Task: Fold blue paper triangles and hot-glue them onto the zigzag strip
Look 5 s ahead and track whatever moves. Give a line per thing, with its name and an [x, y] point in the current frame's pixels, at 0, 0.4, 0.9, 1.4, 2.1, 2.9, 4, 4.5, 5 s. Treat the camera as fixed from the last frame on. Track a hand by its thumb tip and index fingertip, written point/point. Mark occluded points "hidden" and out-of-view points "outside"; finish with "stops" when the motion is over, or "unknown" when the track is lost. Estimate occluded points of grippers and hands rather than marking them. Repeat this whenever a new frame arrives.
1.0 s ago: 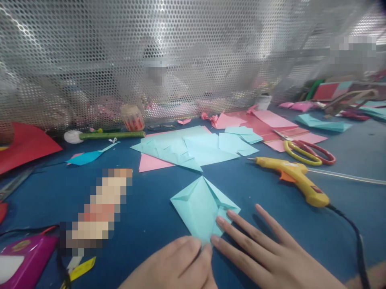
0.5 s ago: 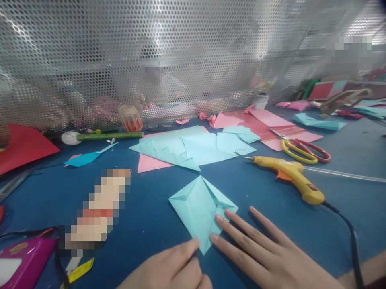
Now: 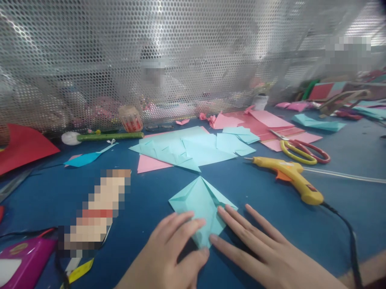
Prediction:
light blue folded paper piece: [203, 210] [201, 213] [199, 213] [202, 218] [203, 222] [198, 224] [199, 222] [201, 228] [205, 236]
right hand: [234, 274]/[208, 239] [227, 223]/[215, 205] [234, 212]/[225, 221] [232, 207]/[220, 216] [236, 223]/[208, 204] [218, 251]/[196, 224] [227, 252]/[203, 228] unknown

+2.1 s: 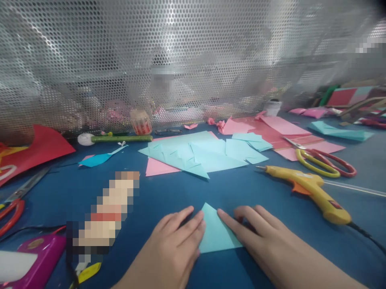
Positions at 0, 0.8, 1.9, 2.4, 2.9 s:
light blue folded paper piece: [212, 233] [207, 233] [208, 232] [211, 239] [215, 248]
right hand: [249, 237]/[218, 213] [228, 266]/[205, 234] [238, 268]/[213, 239] unknown

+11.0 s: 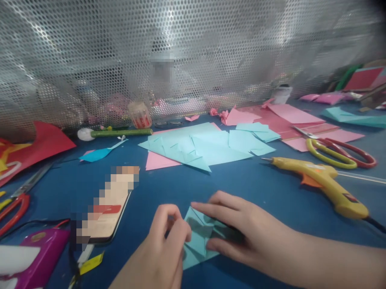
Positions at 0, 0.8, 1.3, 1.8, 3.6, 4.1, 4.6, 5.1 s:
light blue folded paper piece: [202, 237] [201, 243] [262, 214] [350, 216] [268, 257] [273, 258] [285, 257] [279, 252]
light blue zigzag paper strip: [176, 153] [176, 152] [181, 135] outside hidden hidden [161, 282] [162, 277]
yellow hot glue gun: [318, 177] [318, 177] [318, 177] [318, 177] [318, 177] [318, 177] [333, 175] [351, 172]
left hand: [169, 239]/[185, 247] [190, 159]/[188, 149] [191, 147]/[190, 137] outside unknown
right hand: [209, 240]/[189, 210] [226, 257]/[211, 235] [281, 223]/[265, 203] outside/[344, 176] [321, 277]/[268, 266] [312, 270]/[280, 243] unknown

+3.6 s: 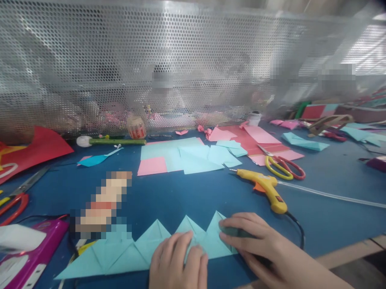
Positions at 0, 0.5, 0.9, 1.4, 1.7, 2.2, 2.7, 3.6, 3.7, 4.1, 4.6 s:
light blue folded paper piece: [218, 236] [220, 234] [228, 235] [228, 235] [229, 234] [231, 234] [225, 229] [223, 228] stops
yellow hot glue gun: [264, 184] [264, 184] [271, 183] [279, 181] [284, 189] [295, 210] [294, 222] [268, 218] stops
right hand: [246, 245]/[217, 241] [240, 240]/[224, 224] unknown

